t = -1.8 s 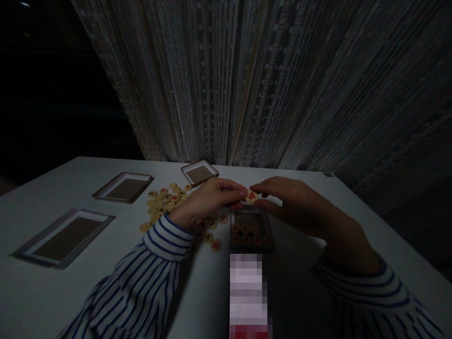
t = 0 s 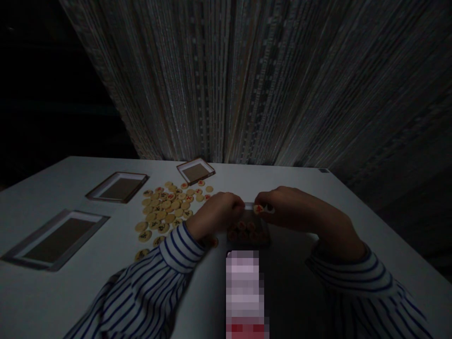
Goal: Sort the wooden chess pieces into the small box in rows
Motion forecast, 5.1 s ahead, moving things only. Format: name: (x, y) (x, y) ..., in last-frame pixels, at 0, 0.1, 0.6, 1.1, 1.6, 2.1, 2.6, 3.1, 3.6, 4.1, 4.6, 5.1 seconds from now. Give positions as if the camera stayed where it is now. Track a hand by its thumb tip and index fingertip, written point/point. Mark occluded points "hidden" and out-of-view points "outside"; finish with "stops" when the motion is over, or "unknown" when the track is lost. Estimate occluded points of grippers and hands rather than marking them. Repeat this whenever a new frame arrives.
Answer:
round wooden chess piece with red character: (258, 209) (259, 210) (257, 214) (258, 215) (258, 216) (259, 216) (258, 217) (258, 217) (258, 217) (257, 218) (257, 218) (259, 228)
left hand: (241, 208)/(245, 212) (241, 212)/(244, 216) (239, 218)/(239, 224) (241, 220)/(237, 224) (241, 221)/(238, 225) (242, 224)/(240, 226) (245, 224)/(243, 226) (245, 224)/(244, 226) (244, 224)/(244, 228) (245, 225)/(245, 229) (243, 225)/(245, 228) (237, 212)/(236, 216)
right hand: (263, 212)/(260, 211) (265, 214)/(261, 214) (266, 222)/(264, 224) (264, 224)/(264, 225) (263, 225)/(263, 226) (264, 227)/(263, 224) (265, 223)/(262, 225) (265, 224)/(261, 225) (263, 224)/(261, 227) (265, 223)/(261, 226) (265, 223)/(260, 226) (270, 212)/(263, 214)

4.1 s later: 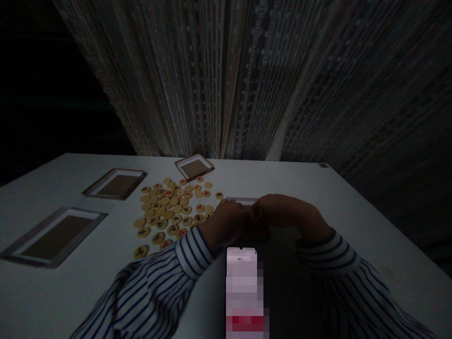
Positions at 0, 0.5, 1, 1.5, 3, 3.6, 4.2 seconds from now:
round wooden chess piece with red character: (256, 213) (257, 214) (259, 223) (259, 223) (259, 223) hidden hidden
left hand: (244, 221)/(244, 224) (242, 221)/(244, 223) (236, 207)/(235, 211) (211, 176)/(214, 178) (165, 157)/(169, 157) (157, 156)/(164, 157) (153, 155)/(157, 162)
right hand: (264, 218)/(260, 221) (265, 217)/(260, 221) (269, 207)/(262, 209) (259, 191)/(259, 195) (220, 173)/(216, 170) (217, 177)/(213, 175) (205, 186)/(211, 187)

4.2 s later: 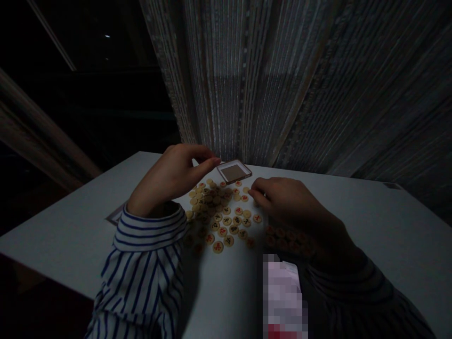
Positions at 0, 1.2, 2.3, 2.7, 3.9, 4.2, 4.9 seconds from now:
left hand: (218, 161)/(216, 166) (198, 173)/(196, 175) (181, 179)/(184, 190) (177, 178)/(181, 184) (189, 179)/(193, 174) (187, 181)/(193, 177) (184, 183)/(191, 175)
right hand: (253, 192)/(256, 194) (255, 194)/(254, 198) (259, 196)/(256, 194) (259, 198)/(257, 195) (230, 191)/(229, 193) (209, 182)/(208, 180) (204, 186)/(201, 185)

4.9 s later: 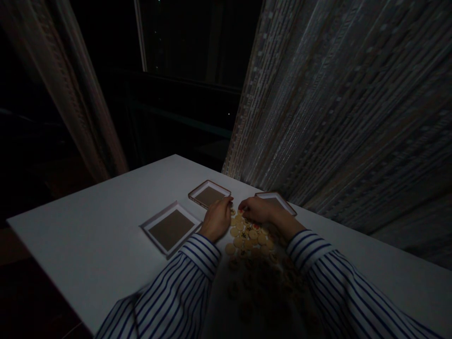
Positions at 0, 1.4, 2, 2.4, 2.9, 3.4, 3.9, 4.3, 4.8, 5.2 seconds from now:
round wooden chess piece with red character: (241, 213) (254, 214) (277, 229) (299, 243) (337, 268) (377, 295) (388, 304) (383, 311) (385, 311) (410, 314)
left hand: (228, 206)/(234, 199) (254, 210)/(254, 209) (276, 229)/(274, 222) (302, 249)/(293, 234) (355, 283)/(328, 265) (396, 300)/(364, 284) (400, 311)/(379, 288) (393, 316)/(374, 298) (369, 305)/(361, 297) (349, 299)/(348, 292)
right hand: (246, 215)/(239, 211) (257, 219)/(253, 210) (284, 237)/(272, 226) (306, 254)/(296, 240) (353, 292)/(330, 274) (388, 312)/(364, 288) (403, 322)/(386, 301) (391, 327)/(373, 304) (388, 323)/(376, 301) (412, 324)/(401, 304)

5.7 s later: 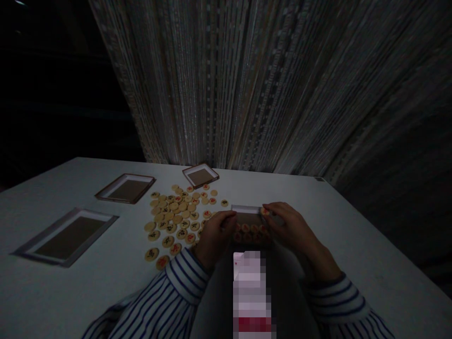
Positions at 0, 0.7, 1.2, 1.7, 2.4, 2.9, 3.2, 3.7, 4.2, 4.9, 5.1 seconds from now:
round wooden chess piece with red character: (265, 211) (261, 217) stops
right hand: (266, 215)/(261, 207) (262, 220)/(259, 217) (262, 221)/(259, 223) (263, 222)/(260, 224) (263, 222)/(259, 222) (263, 220)/(259, 220) (266, 222)/(258, 221) (266, 222)/(259, 223) (266, 222)/(259, 223) (264, 227)/(261, 228) (263, 229)/(259, 229)

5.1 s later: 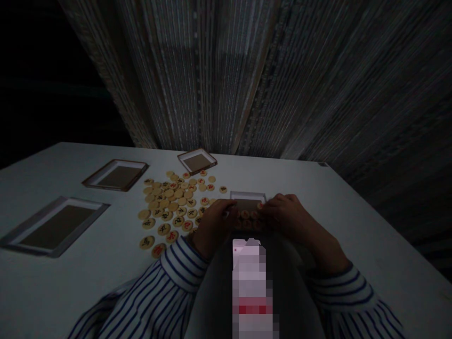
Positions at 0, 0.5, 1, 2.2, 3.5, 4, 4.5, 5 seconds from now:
left hand: (235, 209)/(237, 205) (234, 209)/(237, 205) (234, 210)/(237, 205) (235, 209)/(238, 205) (226, 198)/(228, 199) (211, 192)/(212, 194) (153, 205)/(157, 204) (150, 204)/(154, 202)
right hand: (264, 215)/(260, 215) (264, 216)/(260, 216) (265, 216)/(263, 219) (266, 215)/(259, 212) (280, 197)/(269, 193) (280, 196)/(270, 189) (282, 196)/(272, 188) (278, 198)/(268, 191)

